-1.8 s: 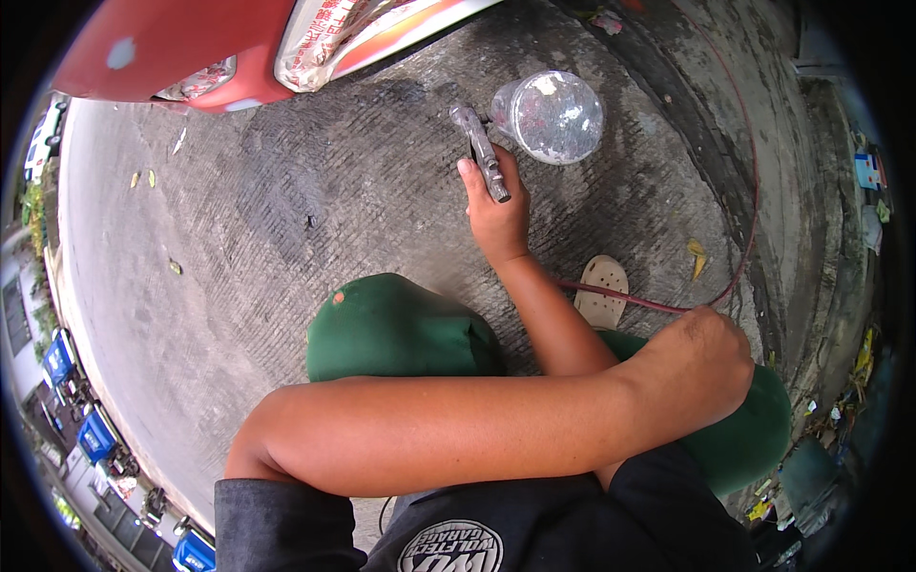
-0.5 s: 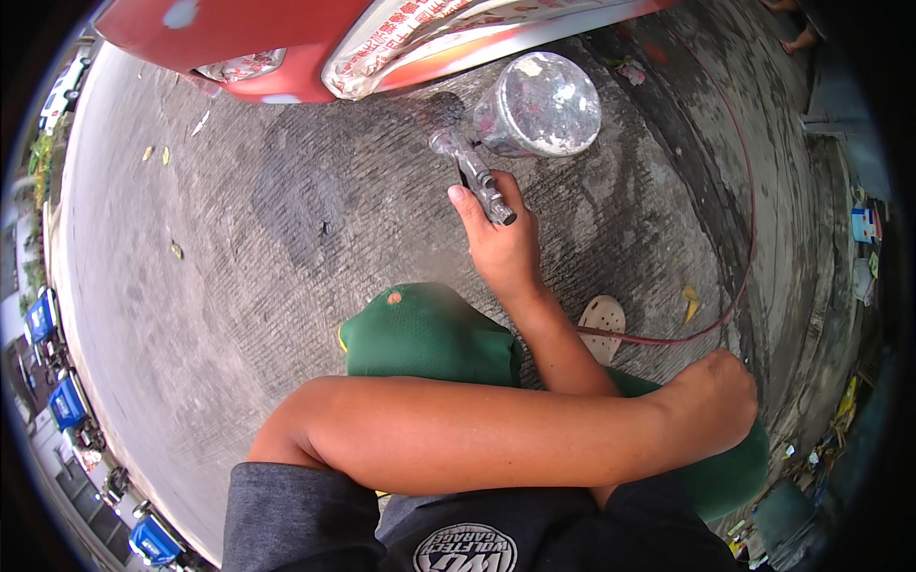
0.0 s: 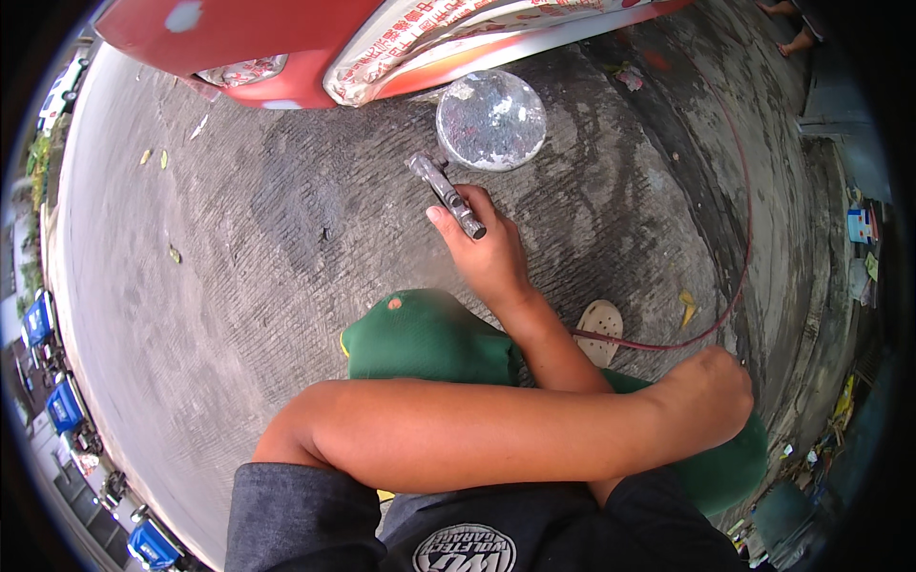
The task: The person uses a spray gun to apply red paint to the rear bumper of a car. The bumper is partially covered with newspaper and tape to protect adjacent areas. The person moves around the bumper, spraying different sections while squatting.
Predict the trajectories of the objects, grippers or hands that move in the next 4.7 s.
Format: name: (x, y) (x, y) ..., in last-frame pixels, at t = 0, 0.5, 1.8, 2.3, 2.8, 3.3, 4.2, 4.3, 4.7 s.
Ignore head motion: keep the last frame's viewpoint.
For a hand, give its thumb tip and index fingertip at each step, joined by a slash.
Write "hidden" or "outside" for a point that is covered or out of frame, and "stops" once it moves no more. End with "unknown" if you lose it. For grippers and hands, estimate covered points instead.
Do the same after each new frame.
metal spray gun with paint cup and red hose: (469, 154) (598, 132) (544, 113) (590, 105) (651, 118) (672, 109) (694, 77) (700, 77) (707, 60)
left hand: (711, 407)/(708, 398) (739, 418)/(743, 399) (681, 395)/(709, 350) (700, 427)/(714, 353) (710, 438)/(723, 351) (722, 431)/(723, 348) (734, 397)/(746, 332) (734, 396)/(746, 332) (735, 390)/(745, 327)
right hand: (424, 213)/(444, 197) (558, 163)/(566, 164) (537, 154)/(525, 149) (574, 130)/(563, 124) (633, 124)/(617, 123) (655, 108)/(641, 106) (670, 89)/(663, 95) (676, 88)/(668, 94) (688, 71)/(675, 77)

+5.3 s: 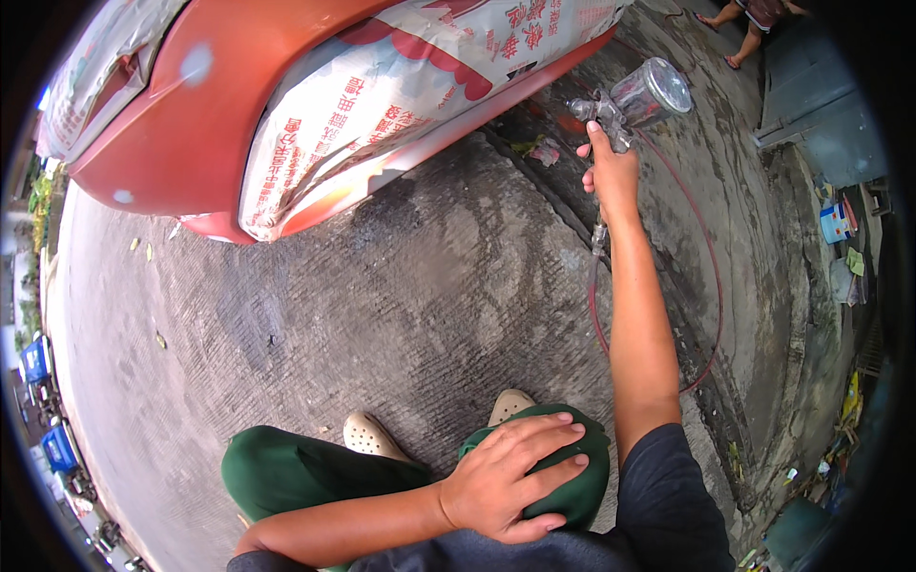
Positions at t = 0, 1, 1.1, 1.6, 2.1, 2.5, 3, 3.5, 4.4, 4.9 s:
metal spray gun with paint cup and red hose: (621, 109) (513, 142) (492, 151) (436, 217) (494, 213) (427, 231) (364, 267) (335, 297) (323, 326) (323, 340)
left hand: (563, 519)/(580, 458) (559, 564)/(596, 534) outside/(597, 550) outside/(574, 570) outside outside outside outside outside outside
right hand: (589, 125)/(585, 134) (488, 180)/(488, 187) (468, 191)/(471, 198) (404, 265)/(416, 262) (453, 247)/(464, 247) (394, 274)/(412, 276) (335, 317)/(355, 313) (321, 341)/(334, 318) (350, 355)/(334, 327) (345, 363)/(328, 342)

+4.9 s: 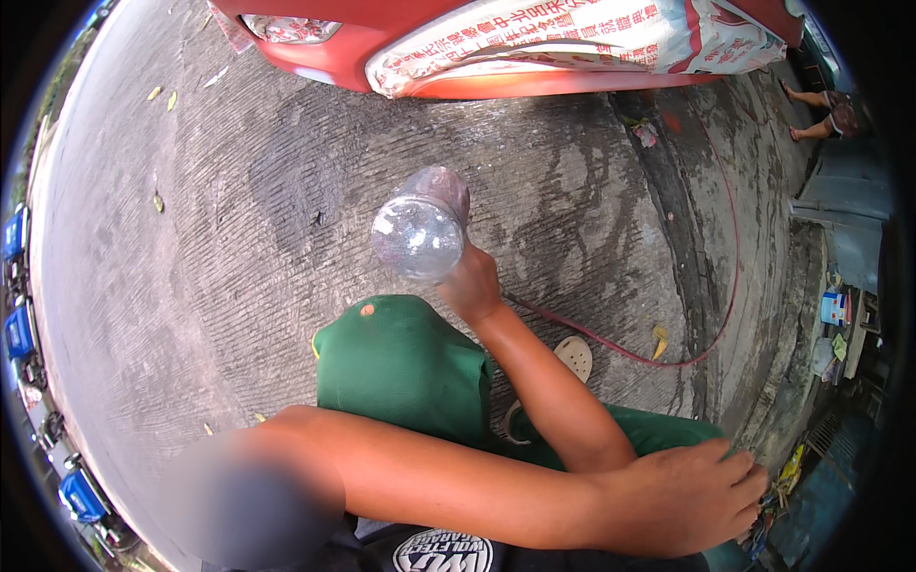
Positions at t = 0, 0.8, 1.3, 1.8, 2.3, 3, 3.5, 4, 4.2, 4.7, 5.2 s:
metal spray gun with paint cup and red hose: (424, 229) (354, 209) (439, 177) (476, 129) (461, 134) (509, 154) (560, 178) (635, 186) (690, 213) (735, 190) (742, 192)
left hand: (717, 525)/(734, 497) (705, 509)/(720, 482) (713, 524)/(726, 504) (718, 529)/(721, 515) (716, 527)/(720, 513) (718, 522)/(723, 509) (715, 530)/(721, 519) (699, 538)/(718, 524) (693, 531)/(721, 510) (696, 544)/(717, 529) (691, 538)/(715, 518)
right hand: (437, 263)/(435, 232) (389, 253)/(385, 208) (406, 237)/(421, 204) (402, 202)/(433, 169) (400, 204)/(431, 178) (437, 210)/(462, 187) (469, 224)/(498, 195) (536, 222)/(568, 198) (596, 230)/(619, 206) (683, 235)/(678, 210) (701, 238)/(691, 211)

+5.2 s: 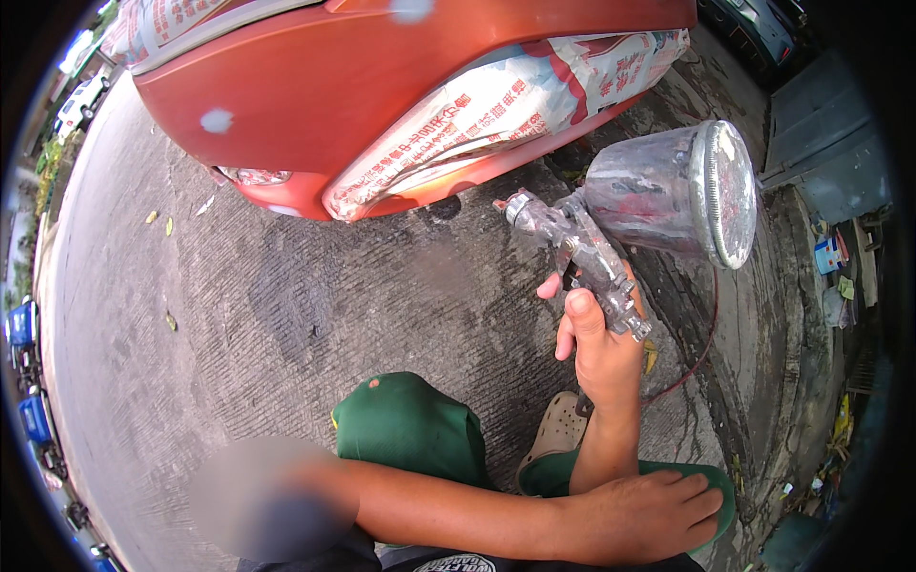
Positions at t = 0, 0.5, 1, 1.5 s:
metal spray gun with paint cup and red hose: (610, 229) (617, 223) (683, 235) (583, 252)
right hand: (568, 287)/(572, 263) (576, 283)/(580, 258) (643, 288)/(632, 251) (529, 344)/(548, 297)

